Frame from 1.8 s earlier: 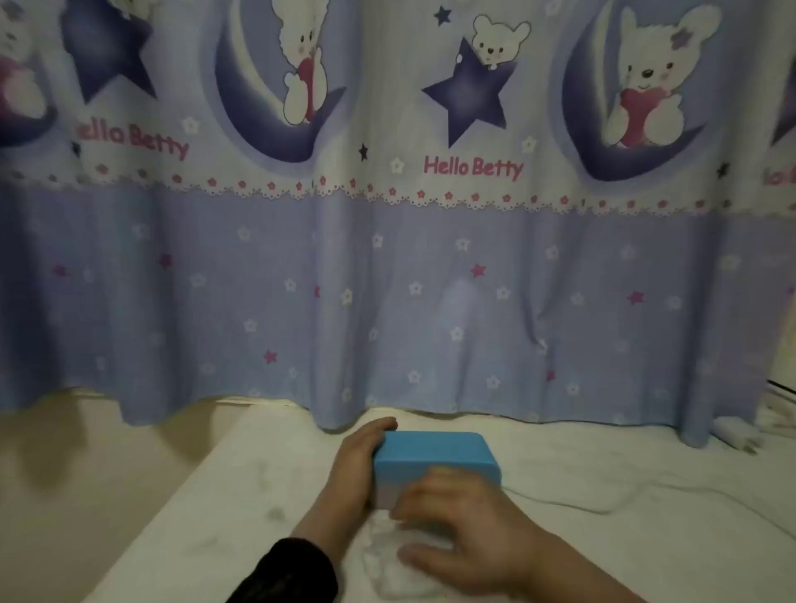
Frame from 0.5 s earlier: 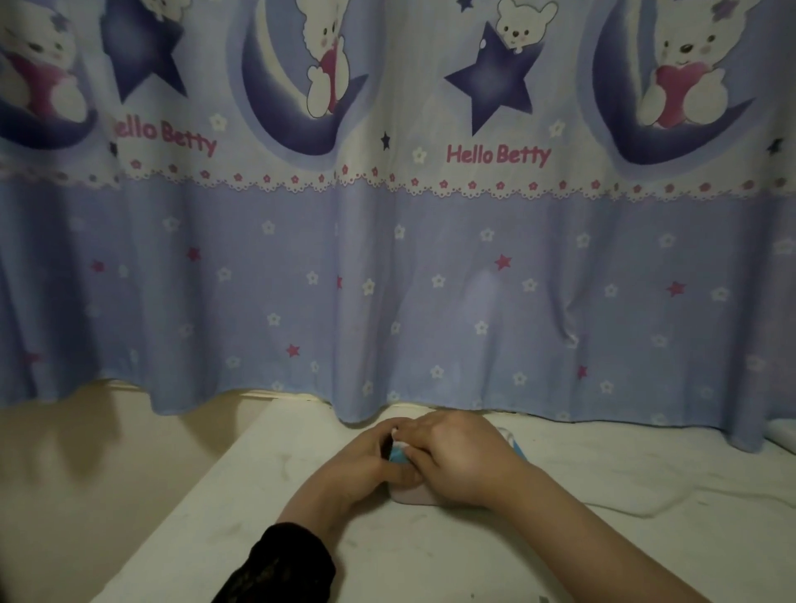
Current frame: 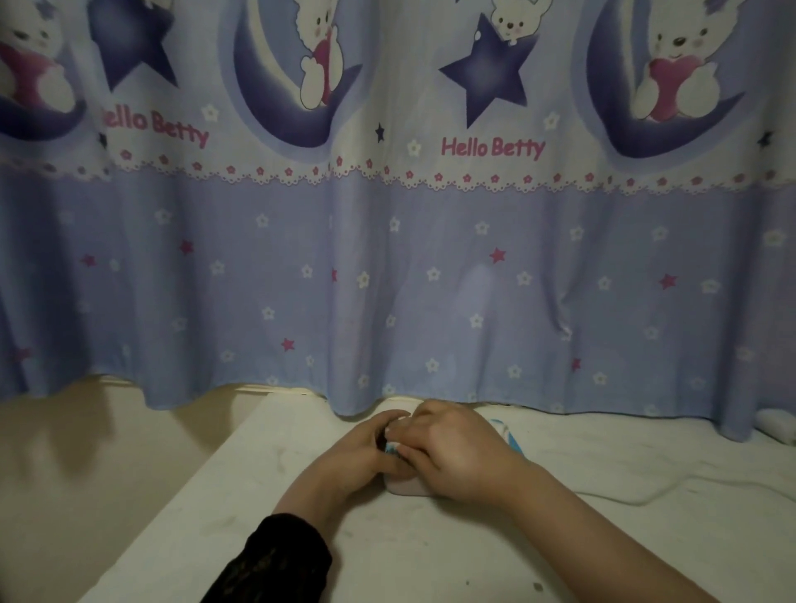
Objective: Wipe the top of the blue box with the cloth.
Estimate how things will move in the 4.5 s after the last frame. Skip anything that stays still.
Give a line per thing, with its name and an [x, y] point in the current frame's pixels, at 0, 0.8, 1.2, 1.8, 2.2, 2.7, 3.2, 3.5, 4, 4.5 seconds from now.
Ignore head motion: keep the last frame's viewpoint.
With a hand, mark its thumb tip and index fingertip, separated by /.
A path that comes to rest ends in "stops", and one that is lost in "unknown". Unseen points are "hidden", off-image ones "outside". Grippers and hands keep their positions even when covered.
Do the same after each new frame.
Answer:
white cloth: [450, 431] [450, 433] [451, 429] [443, 432] [448, 433] [444, 440] [447, 440] [448, 438] [449, 441] [467, 434]
right hand: [395, 440]/[387, 444] [393, 438]/[380, 428] [397, 440]/[389, 434] [408, 435]/[400, 413] [418, 433]/[415, 417] [423, 436]/[414, 416] [427, 436]/[413, 429] [432, 438]/[417, 426] [430, 446]/[417, 423] [447, 432]/[438, 415]

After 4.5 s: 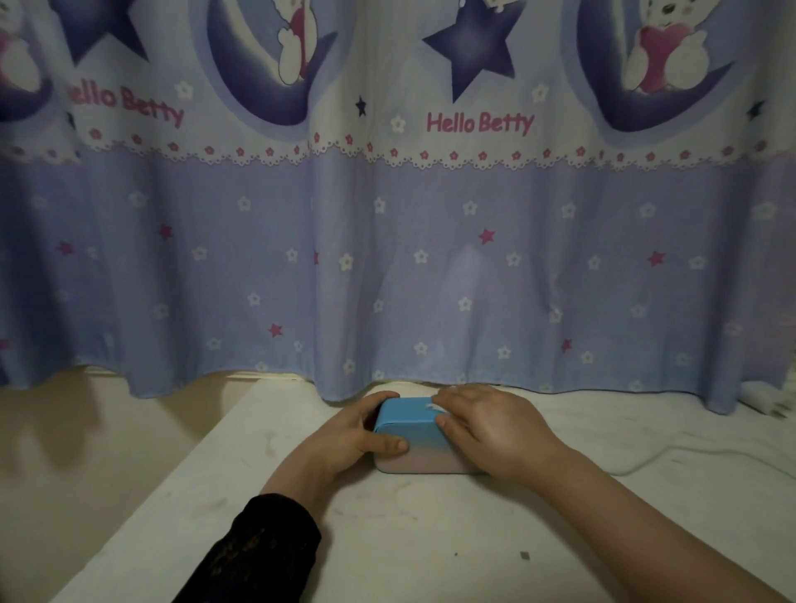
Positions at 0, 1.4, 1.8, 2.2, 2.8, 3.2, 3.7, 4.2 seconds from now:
white cloth: [455, 412] [454, 416] [462, 416] [471, 416] [510, 452] [512, 466] stops
right hand: [436, 410]/[427, 394] [431, 419]/[427, 401] [436, 414]/[436, 399] [446, 403]/[450, 401] [469, 386]/[480, 402] [482, 378]/[497, 415] [495, 371]/[501, 421] [492, 384]/[498, 409]

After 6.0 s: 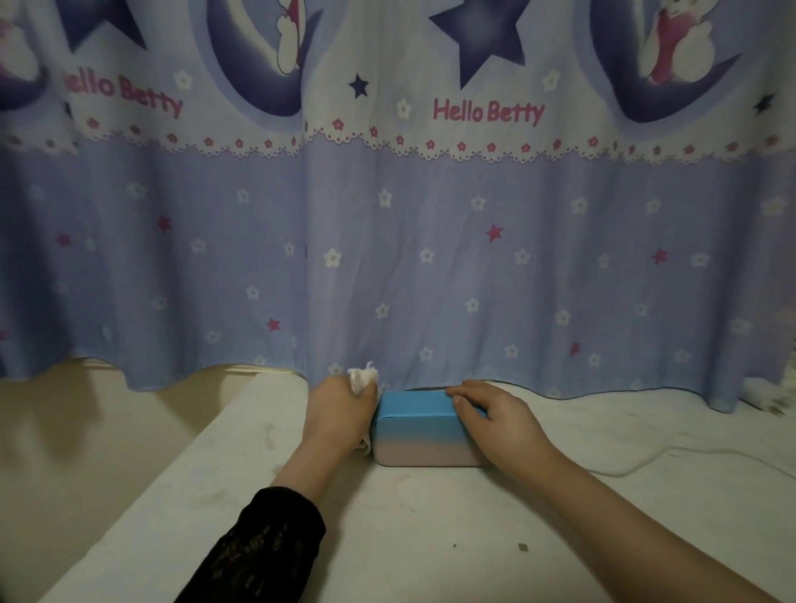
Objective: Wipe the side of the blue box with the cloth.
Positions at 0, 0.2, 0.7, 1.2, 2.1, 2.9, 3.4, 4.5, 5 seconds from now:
blue and pink box: [434, 429] [434, 429] [433, 428] [434, 429] [432, 431] [436, 429] [440, 419] [444, 412] [444, 414]
white cloth: [362, 392] [362, 388] [359, 392] [364, 385] [407, 375] [437, 397] [438, 394] [402, 402] [406, 391]
left hand: [367, 361]/[362, 393] [367, 361]/[364, 389] [358, 374]/[353, 391] [355, 365]/[354, 382] [403, 347]/[410, 352] [398, 434]/[400, 390] [407, 437]/[410, 390] [402, 437]/[411, 399] [401, 446]/[410, 391]
right hand: [460, 390]/[447, 383] [459, 388]/[446, 381] [457, 389]/[444, 383] [458, 391]/[445, 383] [401, 416]/[408, 348] [426, 459]/[420, 368] [443, 457]/[432, 380] [400, 428]/[377, 390] [412, 421]/[399, 382]

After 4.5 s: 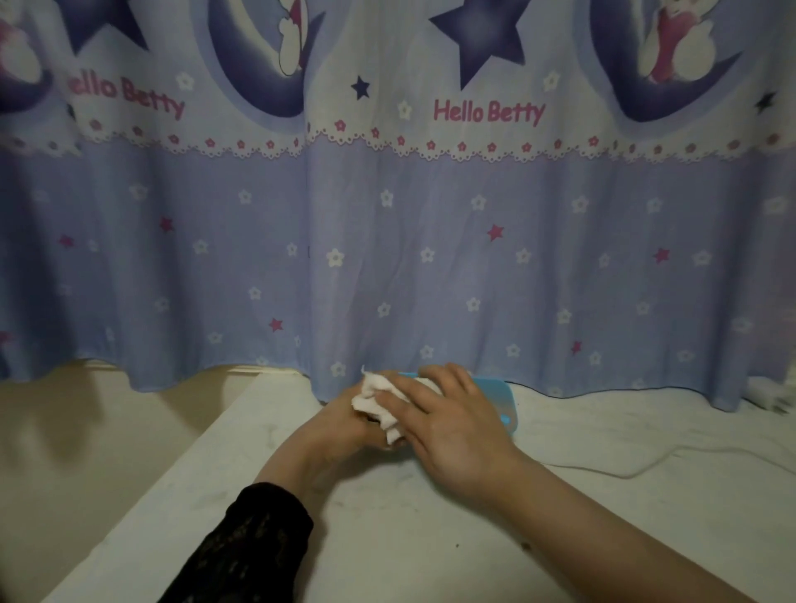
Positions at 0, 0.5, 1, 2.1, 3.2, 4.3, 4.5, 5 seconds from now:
white cloth: [404, 402] [408, 391] [409, 414] [431, 398] [456, 390] [469, 388] [459, 399] [490, 403]
left hand: [405, 437]/[413, 399] [403, 446]/[412, 391] [398, 445]/[411, 388] [401, 447]/[413, 385] stops
right hand: [402, 428]/[380, 390] [414, 421]/[401, 382] [413, 430]/[399, 408] [436, 417]/[428, 399] [457, 404]/[467, 407] [475, 430]/[486, 410] [465, 425]/[476, 415] [486, 385]/[496, 374]

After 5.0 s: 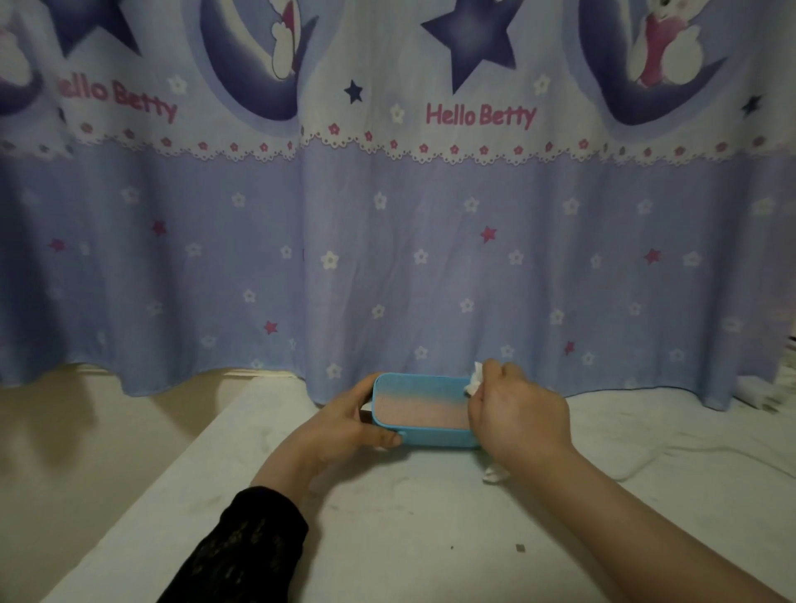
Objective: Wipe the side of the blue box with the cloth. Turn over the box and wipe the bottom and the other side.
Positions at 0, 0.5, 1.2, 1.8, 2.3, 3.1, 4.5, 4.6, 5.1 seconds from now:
blue and pink box: [438, 410] [438, 411] [438, 411] [435, 408] [427, 409] [429, 418] [437, 429] stops
white cloth: [484, 404] [497, 463] [502, 462] [498, 423] [491, 422] [500, 444] [418, 423] [416, 414] [423, 411]
left hand: [398, 445]/[406, 383] [399, 445]/[405, 382] [399, 445]/[405, 381] [402, 441]/[403, 379] [397, 406]/[398, 382] [386, 395]/[394, 392] [376, 456]/[397, 421] [383, 457]/[397, 421] [387, 456]/[401, 415]
right hand: [480, 386]/[490, 375] [482, 390]/[486, 378] [488, 390]/[493, 378] [495, 371]/[505, 372] [445, 394]/[468, 354] [452, 441]/[465, 368] [369, 429]/[368, 423] [368, 406]/[371, 399] [379, 408]/[389, 411]

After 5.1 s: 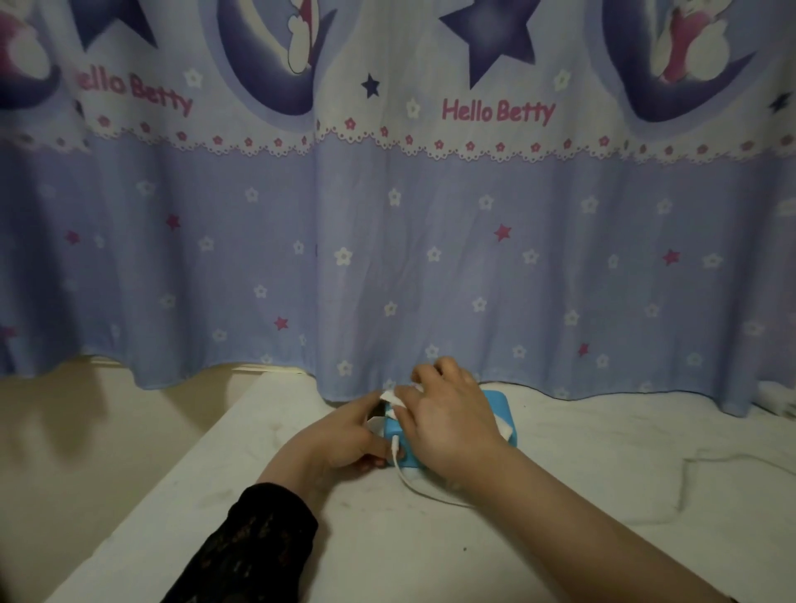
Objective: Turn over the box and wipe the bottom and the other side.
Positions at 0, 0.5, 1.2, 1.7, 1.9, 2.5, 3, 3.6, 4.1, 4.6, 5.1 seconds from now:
white cloth: [435, 410] [438, 424] [448, 433] [450, 432] [454, 438] [458, 456] [469, 446] [461, 426] [483, 439] [492, 445] [496, 453]
right hand: [391, 406]/[401, 409] [387, 401]/[388, 394] [417, 390]/[411, 375] [423, 393]/[419, 382] [431, 386]/[432, 380] [431, 395]/[436, 393] [450, 404]/[458, 414] [445, 411]/[453, 420] [462, 387]/[461, 384] [488, 377]/[489, 380] [491, 385]/[498, 387]

